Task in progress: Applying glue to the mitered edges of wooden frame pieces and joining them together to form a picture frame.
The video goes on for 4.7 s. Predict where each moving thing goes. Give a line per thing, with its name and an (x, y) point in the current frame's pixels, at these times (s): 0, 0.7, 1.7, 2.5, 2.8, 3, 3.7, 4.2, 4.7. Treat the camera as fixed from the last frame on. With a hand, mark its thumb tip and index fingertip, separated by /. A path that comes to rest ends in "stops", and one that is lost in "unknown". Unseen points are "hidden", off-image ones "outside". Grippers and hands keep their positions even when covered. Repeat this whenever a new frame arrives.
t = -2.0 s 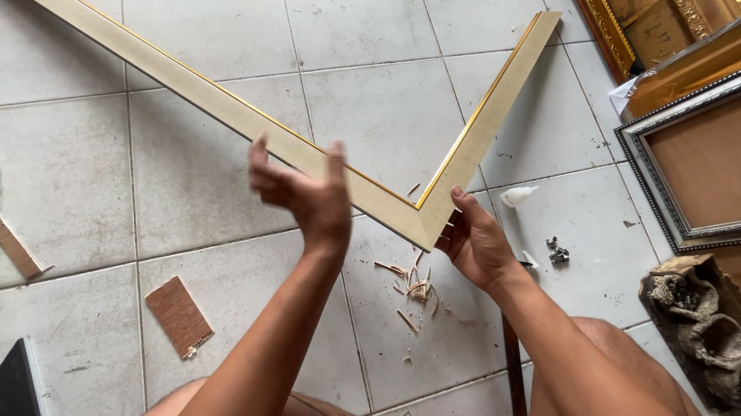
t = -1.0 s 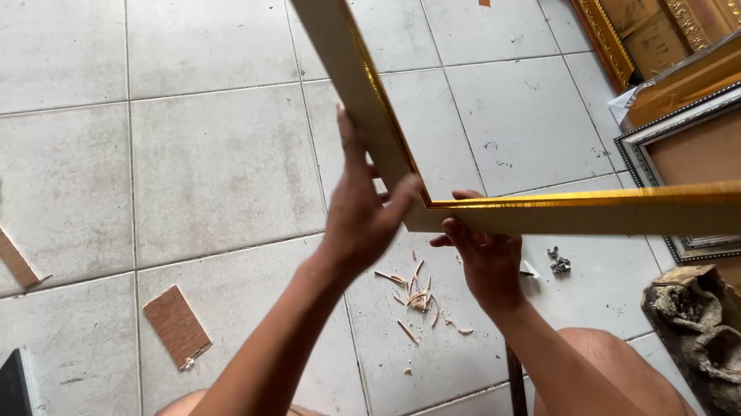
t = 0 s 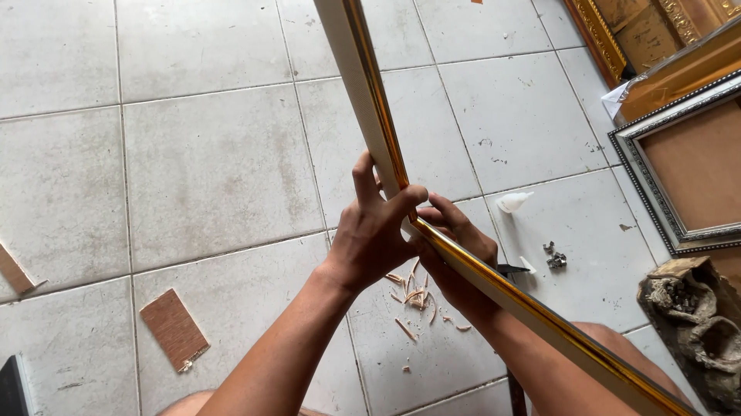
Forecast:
small white glue bottle: (512, 202) (512, 202) (458, 225) (452, 226) (454, 226) (454, 224) (455, 225) (477, 201) (476, 198)
left hand: (416, 231)/(420, 195) (406, 227)/(409, 197) (400, 225)/(406, 204) (403, 226)/(408, 205) (403, 225)/(407, 205) (404, 225)/(407, 205) (406, 225)/(408, 205) (411, 228)/(411, 210) (433, 225)/(415, 218)
right hand: (415, 237)/(433, 194) (456, 239)/(445, 191) (445, 241)/(439, 232) (438, 239)/(432, 229) (438, 237)/(433, 227) (437, 235)/(432, 226) (438, 236)/(433, 231) (472, 200)/(453, 208) (477, 194)/(468, 201)

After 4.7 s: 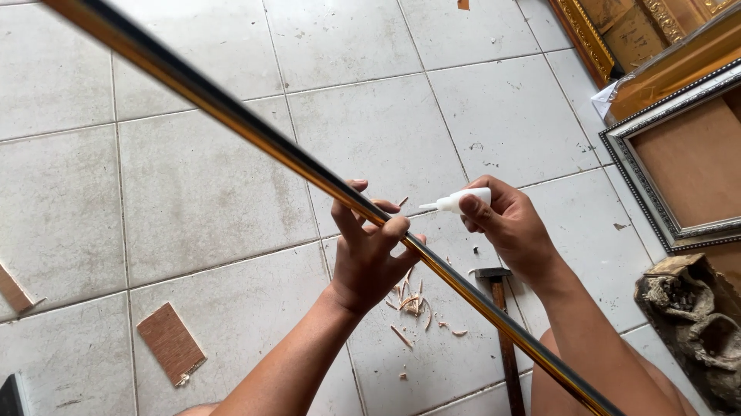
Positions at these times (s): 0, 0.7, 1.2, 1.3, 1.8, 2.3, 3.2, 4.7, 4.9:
L-shaped beige frame half with gold trim: (409, 239) (401, 226) stops
small white glue bottle: (463, 201) (467, 194) (486, 191) (483, 192) (472, 195) (453, 204) (448, 209) stops
left hand: (423, 228)/(404, 222) (419, 219)/(401, 229) (400, 222)/(396, 200) (397, 227)/(396, 201) (396, 232)/(397, 205) (414, 227)/(391, 222) (423, 224)/(389, 226) stops
right hand: (465, 196)/(458, 204) (476, 188)/(466, 196) (489, 192)/(489, 191) (486, 193)/(485, 192) (483, 193)/(474, 191) (460, 195)/(446, 199) (442, 206)/(438, 215) stops

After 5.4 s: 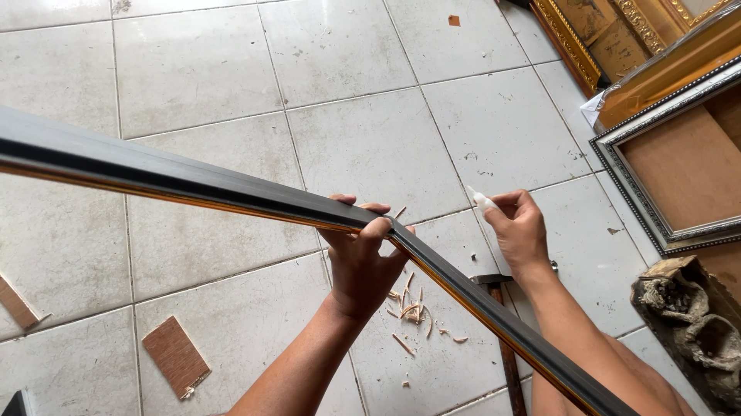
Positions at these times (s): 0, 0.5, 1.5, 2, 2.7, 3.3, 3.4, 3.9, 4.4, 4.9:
L-shaped beige frame half with gold trim: (395, 229) (395, 229) (392, 226) (401, 243) (403, 244) (408, 241) (408, 241) (380, 226) (371, 221) (372, 215)
small white glue bottle: (486, 205) (516, 212) stops
left hand: (420, 223)/(389, 224) (413, 222)/(388, 221) (405, 217)/(384, 203) (358, 187)/(344, 164) (349, 178)/(334, 177) (349, 184)/(337, 190) (346, 183)/(334, 189) (319, 178)/(314, 177) (306, 170)/(299, 180) (332, 188)/(317, 192)
right hand: (486, 214)/(493, 202) (506, 221)/(527, 194) (411, 265)/(407, 224) (450, 234)/(452, 227) (443, 202)/(428, 206) (439, 199)/(423, 210) (439, 198)/(422, 209) (440, 226)/(392, 227) (429, 234)/(400, 229) (453, 213)/(438, 241)

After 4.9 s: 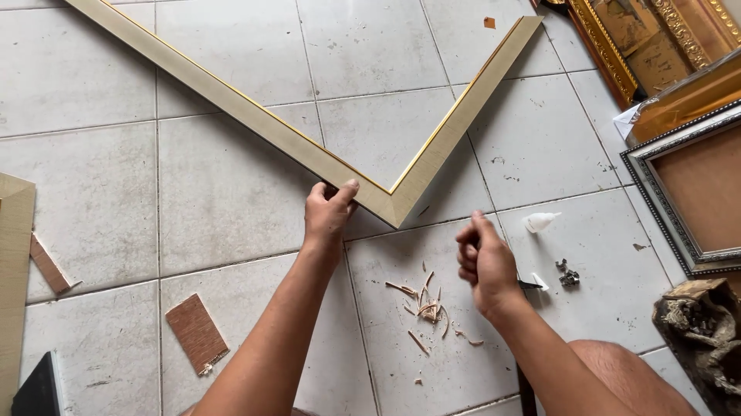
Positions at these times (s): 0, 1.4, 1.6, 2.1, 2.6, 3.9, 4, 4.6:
L-shaped beige frame half with gold trim: (393, 209) (429, 207) stops
long beige frame strip with black back: (38, 389) (38, 389) (38, 389) outside outside (284, 136) (279, 130) (300, 144)
left hand: (357, 179)/(340, 183) outside outside outside outside (380, 248)/(350, 223) (367, 245)/(346, 224) outside
right hand: (477, 212)/(460, 239) (422, 346)/(403, 370) (384, 381)/(362, 399) outside outside (416, 232)/(417, 227) (421, 235)/(422, 224) outside

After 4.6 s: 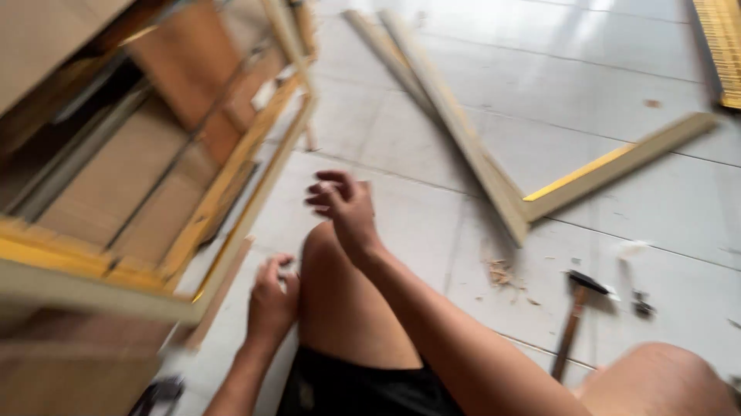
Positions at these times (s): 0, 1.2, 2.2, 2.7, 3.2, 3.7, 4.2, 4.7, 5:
long beige frame strip with black back: (457, 129) (457, 129) (457, 129) (473, 100) (450, 96) (437, 102) (441, 103) stops
short beige frame strip with black back: hidden (358, 255) (638, 165) (658, 160) (645, 167) (636, 170) (636, 167) stops
left hand: (296, 274)/(295, 257) (393, 92)/(391, 105) (564, 197)/(572, 195) (525, 212)/(540, 188) (519, 225)/(536, 202) (531, 229)/(545, 203) (531, 228)/(549, 206) stops
right hand: (326, 185)/(321, 175) (319, 315)/(348, 280) (563, 209)/(562, 217) (594, 197)/(599, 206) (574, 210)/(612, 208) (576, 219)/(587, 231) (580, 222)/(565, 244) (575, 221)/(559, 242) (574, 221)/(557, 241)

